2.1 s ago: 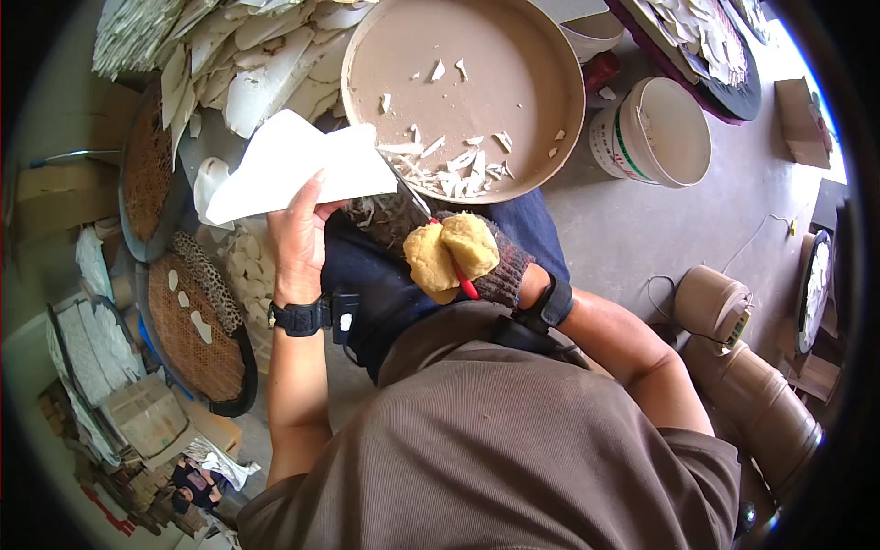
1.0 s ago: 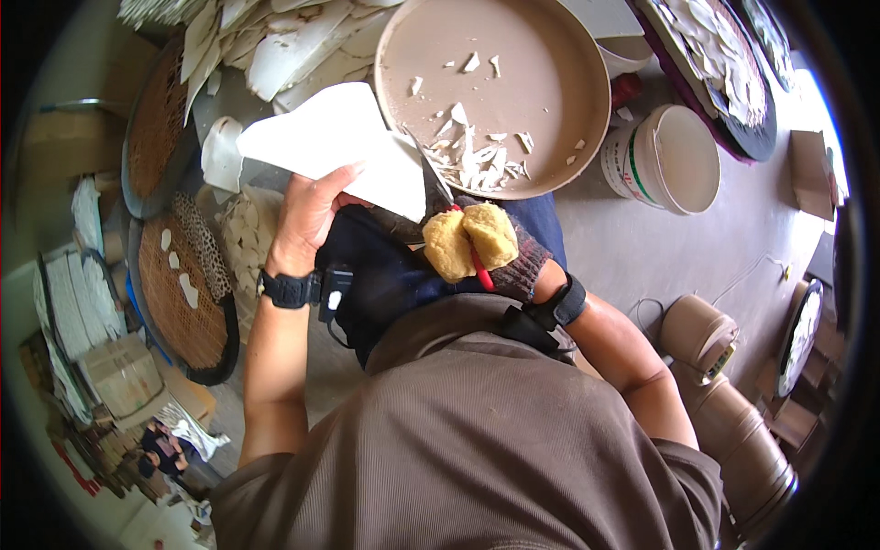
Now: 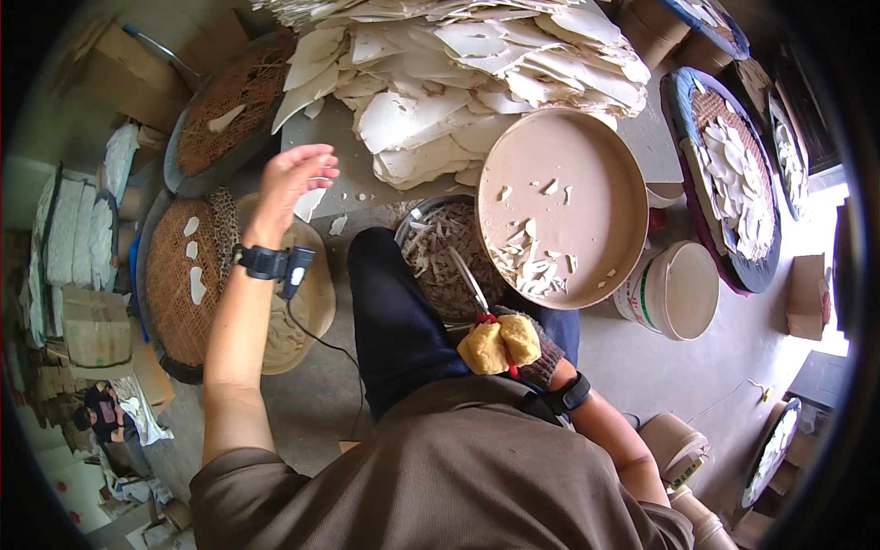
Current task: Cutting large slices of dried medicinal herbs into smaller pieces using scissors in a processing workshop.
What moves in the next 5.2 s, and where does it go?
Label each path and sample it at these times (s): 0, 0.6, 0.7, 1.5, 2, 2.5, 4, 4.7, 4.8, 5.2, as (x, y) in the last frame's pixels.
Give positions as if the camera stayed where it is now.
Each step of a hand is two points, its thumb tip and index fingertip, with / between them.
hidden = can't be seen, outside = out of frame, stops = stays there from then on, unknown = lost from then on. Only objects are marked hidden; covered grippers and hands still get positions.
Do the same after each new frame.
red scissors with yellow padded handles: (488, 318) (491, 324) (495, 320) (482, 335) (468, 320) (483, 302) (512, 293) (520, 286) (522, 283) (516, 287)
small white herb slice: hidden hidden hidden (365, 130) (392, 179) (432, 207) (485, 237) (493, 236) stops
left hand: (323, 156)/(329, 150) (398, 92)/(403, 96) (410, 84)/(413, 89) (353, 133)/(351, 133) (388, 181)/(383, 154) (427, 204)/(424, 192) (481, 240)/(478, 211) (487, 235)/(483, 211) (486, 234)/(482, 213) (490, 246)/(492, 217)
right hand: (505, 318)/(494, 310) (489, 350)/(480, 333) (492, 345)/(483, 331) (480, 360)/(476, 340) (469, 337)/(468, 321) (474, 321)/(474, 307) (495, 319)/(490, 305) (505, 320)/(494, 296) (507, 321)/(502, 294) (505, 317)/(493, 297)

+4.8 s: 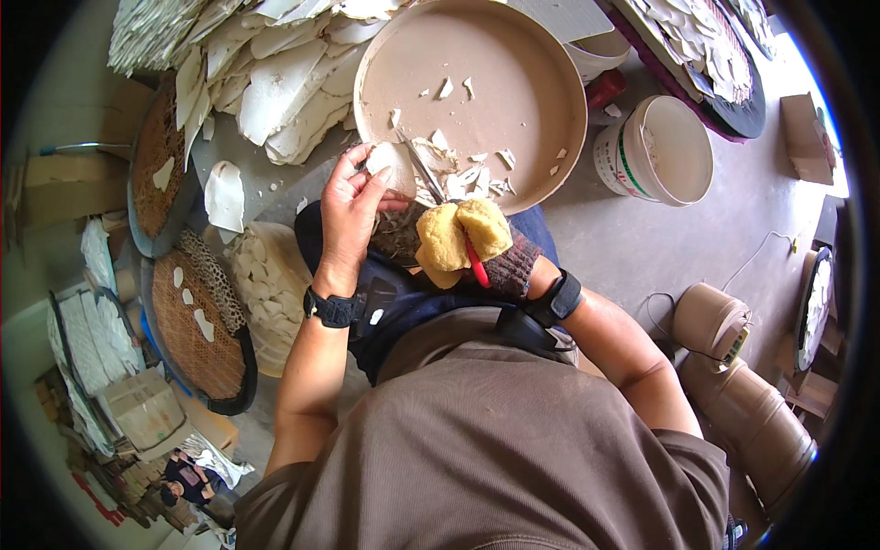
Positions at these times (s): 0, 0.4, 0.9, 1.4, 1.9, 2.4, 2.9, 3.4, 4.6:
red scissors with yellow padded handles: (444, 206) (442, 212) (440, 213) (435, 216) (427, 218) (422, 224) (419, 262) (437, 298) (424, 292)
small white herb slice: (393, 169) (396, 176) (394, 177) (380, 168) (374, 178) (377, 191) (238, 241) hidden hidden
left hand: (386, 171)/(378, 150) (394, 181)/(390, 149) (379, 175)/(374, 159) (369, 166)/(356, 152) (365, 174)/(350, 158) (364, 178)/(362, 169) (244, 236)/(232, 218) (447, 149)/(448, 140) unknown
right hand: (441, 254)/(427, 227) (441, 249)/(421, 232) (447, 232)/(423, 225) (429, 244)/(412, 241) (431, 237)/(409, 240) (422, 254)/(404, 248) (430, 291)/(420, 277) (435, 329)/(423, 305) (425, 293)/(419, 301)

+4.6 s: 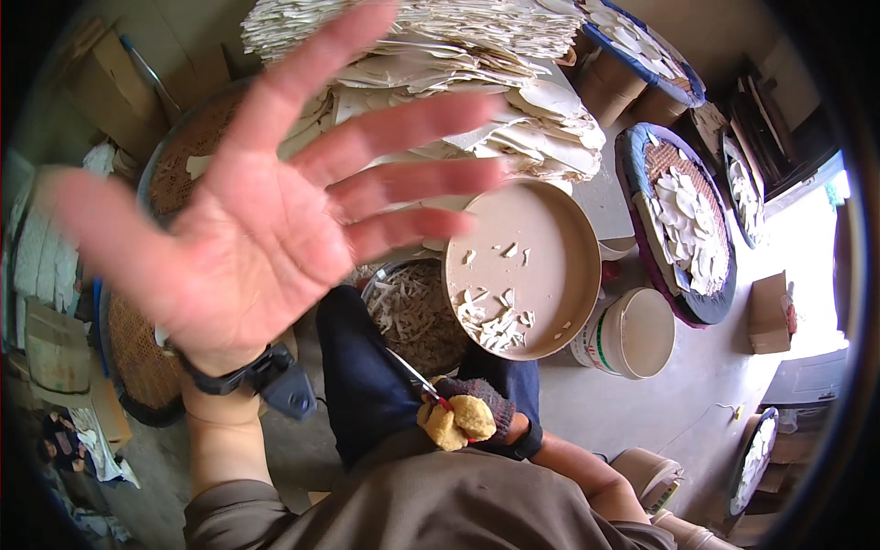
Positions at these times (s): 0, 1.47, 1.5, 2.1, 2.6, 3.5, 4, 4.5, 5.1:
red scissors with yellow padded handles: (439, 397) (443, 392) (444, 392) (444, 387) (448, 385) (467, 350) (471, 353) (474, 369) (452, 387)
large oblong white herb slice: hidden (393, 175) (395, 175) (391, 186) (379, 218) (447, 284) (456, 288) (488, 291) (475, 277)
left hand: (40, 170)/(440, 19) (385, 200)/(374, 167) (388, 200)/(374, 162) (360, 221)/(367, 188) (357, 233)/(361, 216) (422, 310)/(407, 279) (435, 304)/(426, 276) (458, 307)/(456, 276) (465, 293)/(450, 263)
right hand: (441, 398)/(430, 403) (445, 417)/(438, 402) (445, 416)/(438, 401) (447, 400)/(437, 393) (451, 393)/(440, 392) (472, 369)/(457, 355) (466, 377)/(456, 365) (370, 372)/(354, 362) (297, 464)/(283, 461)

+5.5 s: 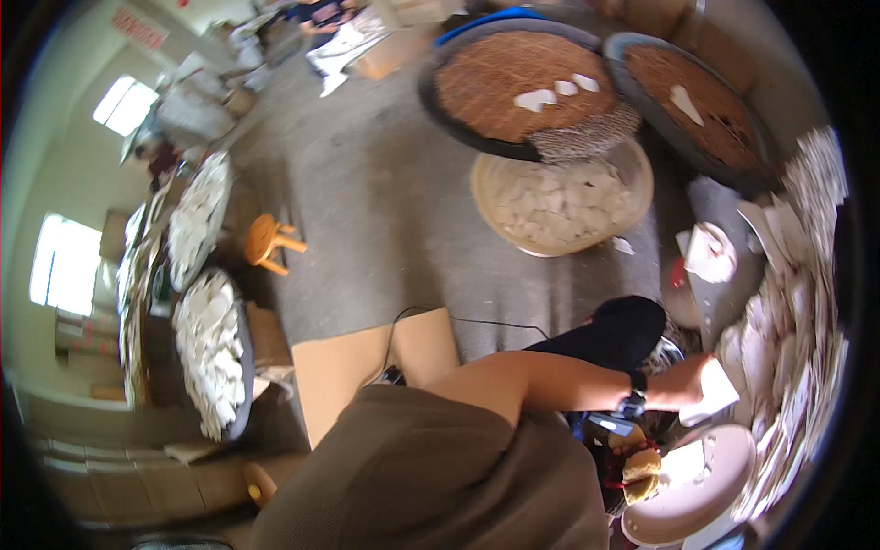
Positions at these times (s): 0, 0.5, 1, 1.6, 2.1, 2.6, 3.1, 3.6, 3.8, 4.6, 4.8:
red scissors with yellow padded handles: (652, 456) (641, 451) (628, 447) (632, 433) (634, 434) (640, 436) (632, 427) (627, 426) (633, 431) (641, 450) (635, 446)
large oblong white herb slice: (711, 389) (685, 396) (695, 392) (684, 395) (683, 405) (683, 397) (674, 402) (672, 398) (665, 399) (666, 393) (690, 380)
left hand: (696, 386)/(711, 364) (682, 404)/(691, 381) (693, 387)/(705, 358) (685, 395)/(703, 363) (683, 409)/(702, 382) (683, 404)/(700, 376) (675, 399)/(691, 375) (676, 395)/(691, 381) (669, 395)/(683, 383) (675, 387)/(677, 387) (692, 360)/(694, 376)
right hand: (506, 324)/(503, 304) (612, 455)/(628, 440) (607, 446)/(614, 443) (623, 440)/(626, 429) (616, 433)/(624, 420) (624, 442)/(629, 431) (608, 424)/(620, 421) (615, 425)/(612, 416) (622, 430)/(620, 419) (626, 457)/(632, 445) (616, 454)/(623, 444)

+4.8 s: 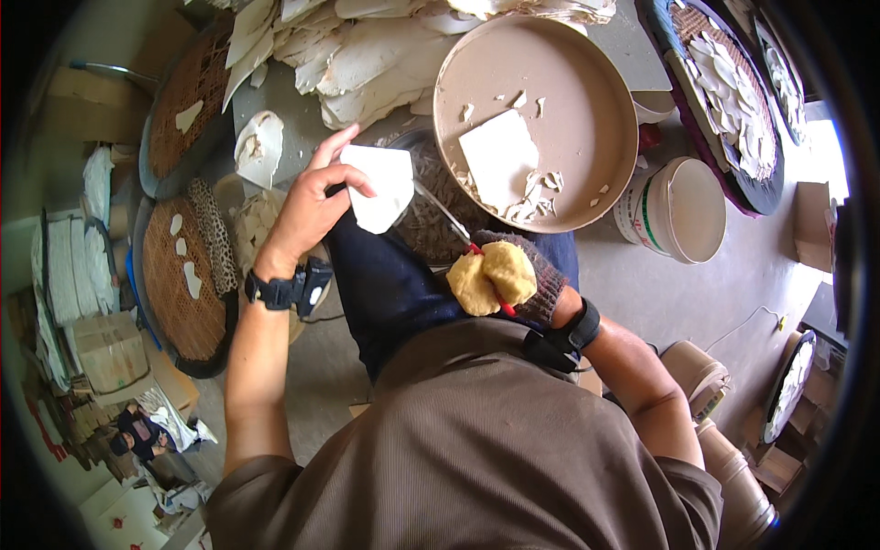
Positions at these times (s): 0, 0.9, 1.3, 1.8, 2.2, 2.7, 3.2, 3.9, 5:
red scissors with yellow padded handles: (473, 247) (467, 225) (470, 228) (509, 247) (496, 297) (464, 293) (510, 259) (498, 229) (486, 233)
large oblong white herb slice: (378, 186) (415, 162) (410, 170) (409, 202) hidden hidden hidden hidden hidden
squarish white herb slice half with ragged edge: (500, 157) (500, 157) (500, 157) (500, 157) (500, 157) (498, 151) (452, 113) (432, 167) (428, 170)
left hand: (351, 189)/(371, 183) (414, 178)/(380, 162) (403, 182)/(384, 150) (407, 188)/(431, 151) (608, 126)/(609, 111) (495, 192)/(497, 134) (422, 113)/(424, 97) (424, 183)/(396, 151) (414, 183)/(400, 141)
right hand: (473, 281)/(469, 264) (451, 261)/(448, 240) (467, 253)/(456, 238) (509, 278)/(495, 277) (499, 287)/(481, 311) (470, 309)/(464, 296) (519, 288)/(497, 266) (490, 251)/(482, 243) (481, 258)/(467, 247)

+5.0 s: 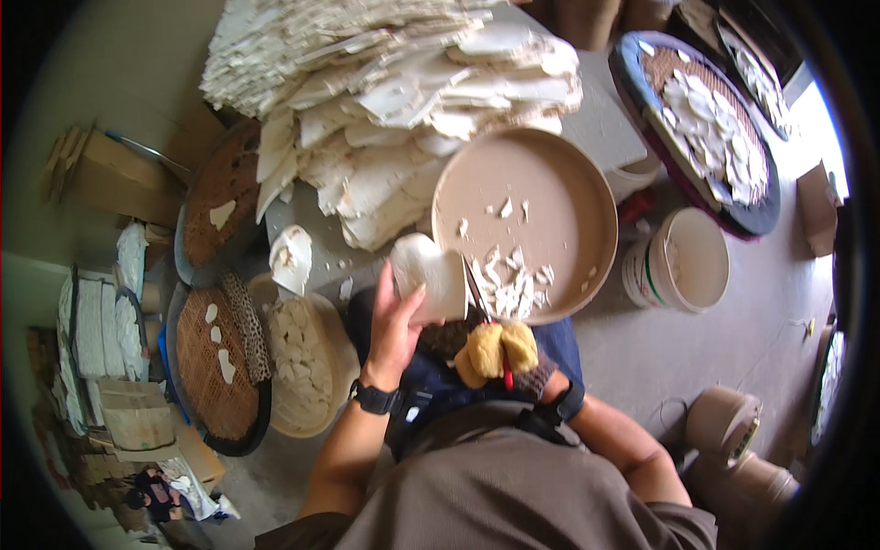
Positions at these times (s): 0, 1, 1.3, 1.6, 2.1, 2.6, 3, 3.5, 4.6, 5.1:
red scissors with yellow padded handles: (488, 324) (488, 300) (504, 316) (514, 316) (489, 308) (489, 325) (491, 330) (483, 313) (466, 346) (494, 362)
squarish white herb slice half with ragged edge: (430, 278) (419, 255) (424, 258) (428, 255) (432, 284) (444, 270) (449, 269) (452, 288) (286, 327) hidden
left hand: (419, 290)/(406, 254) (417, 289)/(423, 262) (419, 287)/(414, 262) (423, 282)/(410, 257) (422, 306)/(413, 276) (422, 287)/(406, 255) (433, 276)/(421, 248) (445, 286)/(438, 257) (292, 319)/(283, 295) (490, 240)/(496, 229)
right hand: (485, 346)/(472, 338) (480, 332)/(475, 320) (498, 362)/(483, 338) (524, 341)/(507, 324) (493, 350)/(482, 318) (507, 339)/(486, 329) (496, 346)/(481, 345) (470, 351)/(462, 339) (476, 364)/(466, 360) (487, 388)/(475, 373)

